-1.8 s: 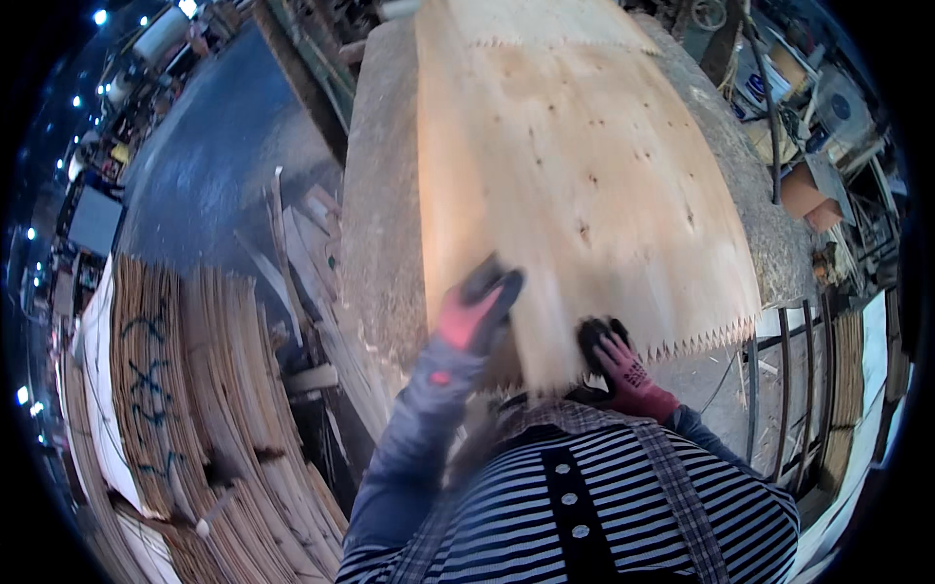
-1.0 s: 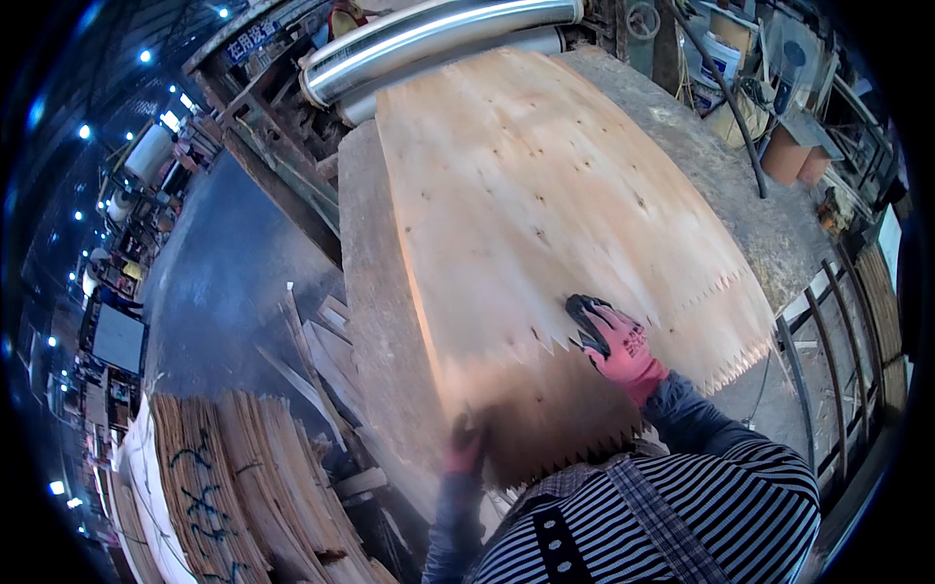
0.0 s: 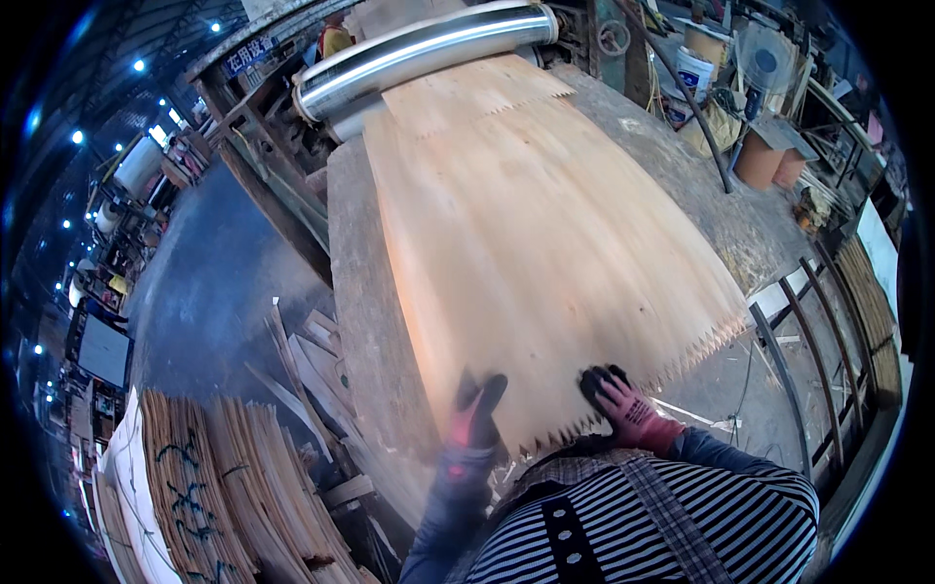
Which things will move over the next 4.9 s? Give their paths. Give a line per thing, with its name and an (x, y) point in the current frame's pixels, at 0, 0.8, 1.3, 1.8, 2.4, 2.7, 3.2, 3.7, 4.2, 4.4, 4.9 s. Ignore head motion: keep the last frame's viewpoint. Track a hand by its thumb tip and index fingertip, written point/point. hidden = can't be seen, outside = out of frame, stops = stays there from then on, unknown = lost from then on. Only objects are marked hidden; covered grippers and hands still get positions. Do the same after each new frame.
tan wood veneer sheet: (533, 248) (515, 181) (480, 139) hidden hidden hidden hidden hidden hidden hidden hidden
pale wood veneer sheet: hidden (550, 356) (550, 356) (513, 270) (523, 238) (521, 194) (496, 130) (465, 124) hidden hidden hidden
streaked wood veneer sheet: hidden hidden hidden hidden hidden hidden (520, 282) (520, 282) (499, 273) (509, 268) (510, 312)
left hand: (494, 388)/(489, 365) (463, 426)/(442, 413) (470, 426)/(438, 410) (475, 408)/(445, 393) (493, 389)/(493, 348) (457, 396)/(437, 375) (449, 422)/(431, 409) (469, 403)/(429, 392) (467, 386)/(434, 373) (440, 386)/(427, 379) (449, 348)/(450, 345)
right hand: (598, 440)/(594, 394) (556, 308)/(553, 273) (529, 282)/(529, 247) (579, 428)/(576, 386) (602, 436)/(595, 400) (571, 382)/(566, 337) (499, 282)/(502, 246) (587, 403)/(592, 361) (589, 401)/(596, 359) (582, 428)/(587, 377) (580, 453)/(577, 398)

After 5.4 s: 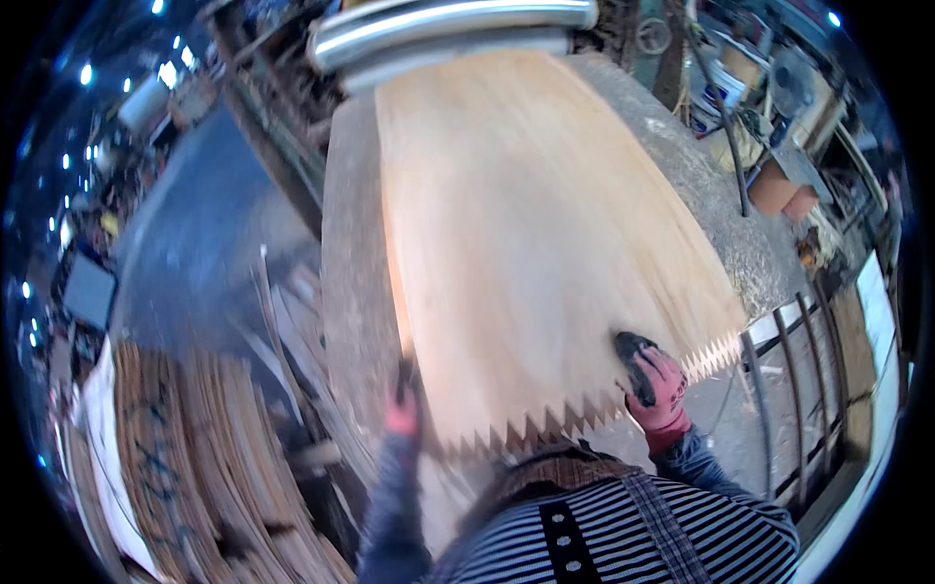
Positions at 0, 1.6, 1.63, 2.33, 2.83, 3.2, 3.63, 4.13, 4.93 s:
streaked wood veneer sheet: (533, 226) (489, 33) (489, 33) hidden hidden hidden hidden hidden hidden
long dark metal lever: (719, 105) (719, 105) (719, 105) (719, 105) (719, 105) (718, 78) (706, 74) (716, 64) (671, 21)
left hand: (408, 387)/(396, 364) (435, 375)/(432, 366) (436, 378)/(430, 371) (601, 440)/(582, 427) (771, 315)/(767, 294) (738, 229)/(719, 211) (730, 217)/(716, 214) (745, 230)/(740, 231) (730, 208)/(720, 211)
right hand: (628, 387)/(632, 353) (583, 446)/(589, 402) (581, 445)/(586, 404) (689, 469)/(694, 416) (803, 389)/(813, 358) (817, 292)/(820, 267) (799, 213)/(792, 194) (724, 59)/(714, 58) (683, 58)/(675, 61)

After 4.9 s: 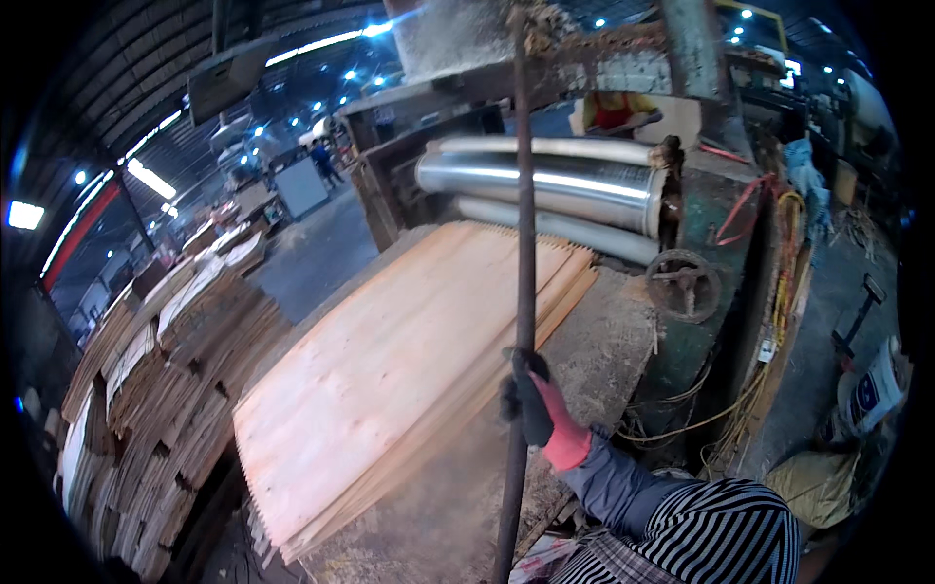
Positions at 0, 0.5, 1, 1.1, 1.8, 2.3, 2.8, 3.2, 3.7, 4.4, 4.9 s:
long dark metal lever: (526, 277) (562, 250) (559, 245) (567, 248) (561, 249) (551, 280) (560, 251) stops
left hand: (500, 572)/(490, 559) (534, 510)/(523, 487) (539, 499)/(523, 484) (539, 496)/(525, 480) (541, 490)/(524, 474) (535, 500)/(521, 481) (548, 493)/(529, 476) (553, 485)/(529, 473) (553, 484)/(530, 473) (540, 489)/(524, 476) (540, 493)/(523, 481)
right hand: (522, 358)/(511, 356) (558, 257)/(546, 257) (551, 262)/(546, 265) (555, 261)/(556, 267) (540, 269)/(542, 266) (537, 271)/(540, 272) (549, 261)/(548, 267) (549, 258)/(547, 262) (550, 256)/(549, 261) (541, 267)/(541, 263) (544, 265)/(545, 270)

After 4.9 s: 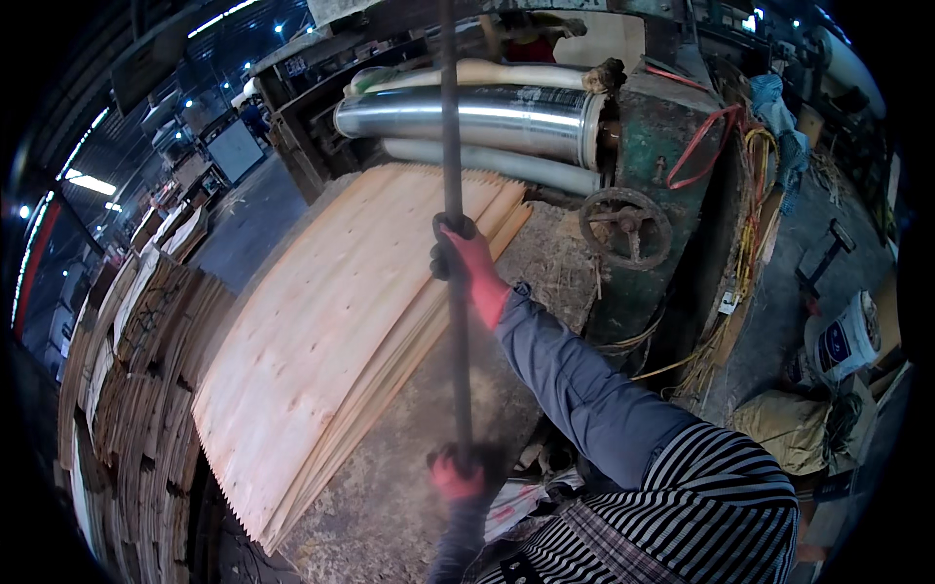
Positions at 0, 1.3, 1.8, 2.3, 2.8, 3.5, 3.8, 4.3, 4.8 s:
long dark metal lever: (453, 204) (462, 210) (471, 209) (433, 151) (429, 158) (431, 177) (436, 194) (449, 205) (452, 212)
left hand: (480, 463)/(459, 452) (490, 458)/(460, 441) (489, 459)/(464, 440) (451, 441)/(431, 430) (462, 430)/(442, 418) (452, 447)/(431, 435) (468, 471)/(444, 455) (476, 468)/(455, 451) (479, 466)/(461, 448)
right hand: (440, 222)/(443, 226) (443, 218)/(448, 223) (457, 213)/(456, 218) (426, 223)/(431, 221) (421, 221)/(429, 217) (435, 218)/(434, 218) (429, 228)/(431, 231) (437, 225)/(438, 228) (439, 223)/(440, 229)

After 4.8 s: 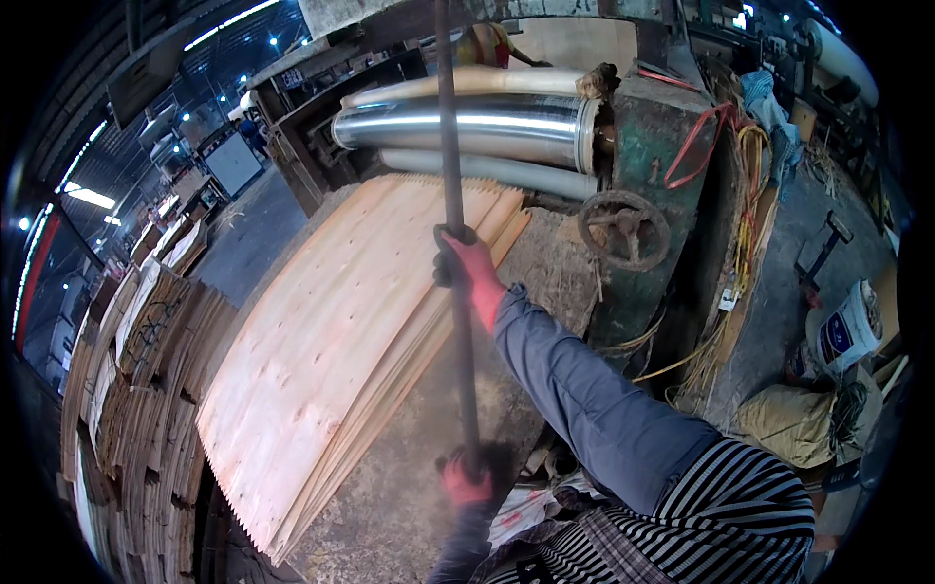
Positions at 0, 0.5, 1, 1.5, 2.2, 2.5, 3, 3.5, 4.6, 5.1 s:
pinkish wood veneer sheet: (333, 328) (333, 328) (333, 328) (333, 328) (333, 328) (333, 328) (333, 328) (333, 328) (333, 328) (365, 374)
long dark metal lever: (454, 219) (449, 228) (429, 281) (387, 324) (402, 440) (484, 381) (334, 446) (445, 350) (290, 455) (290, 455)
left hand: (487, 470)/(468, 453) (489, 501)/(477, 483) (489, 555)/(478, 544) (453, 583)/(451, 574) outside (440, 543)/(410, 521) outside outside (197, 427)/(194, 412) (224, 408)/(230, 397)
right hand: (441, 230)/(443, 236) (433, 234)/(437, 239) (412, 308)/(418, 310) (367, 376)/(373, 376) (389, 467)/(377, 452) (487, 319)/(480, 311) (363, 540)/(349, 515) (423, 482)/(457, 472) (243, 476)/(247, 461) (246, 479)/(250, 463)

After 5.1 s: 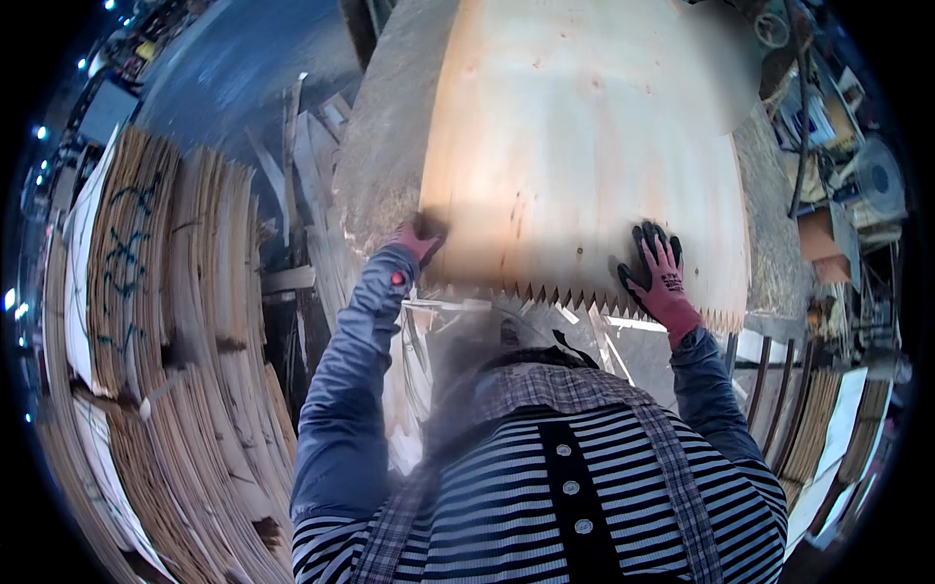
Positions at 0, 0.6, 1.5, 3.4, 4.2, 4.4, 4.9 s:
pinkish wood veneer sheet: (584, 117) (605, 144) (589, 23) hidden hidden hidden hidden
pale wood veneer sheet: hidden hidden hidden (583, 87) (583, 105) (576, 89) (595, 16)
left hand: (438, 231)/(417, 217) (450, 175)/(438, 188) (436, 259)/(422, 238) (470, 232)/(465, 215) (499, 205)/(513, 189) (459, 167)/(491, 158) (438, 217)/(431, 197)
right hand: (630, 283)/(643, 238) (581, 348)/(612, 285) (597, 90)/(601, 69) (583, 160)/(600, 124) (571, 354)/(605, 319) (628, 311)/(650, 280) (598, 115)/(608, 94)

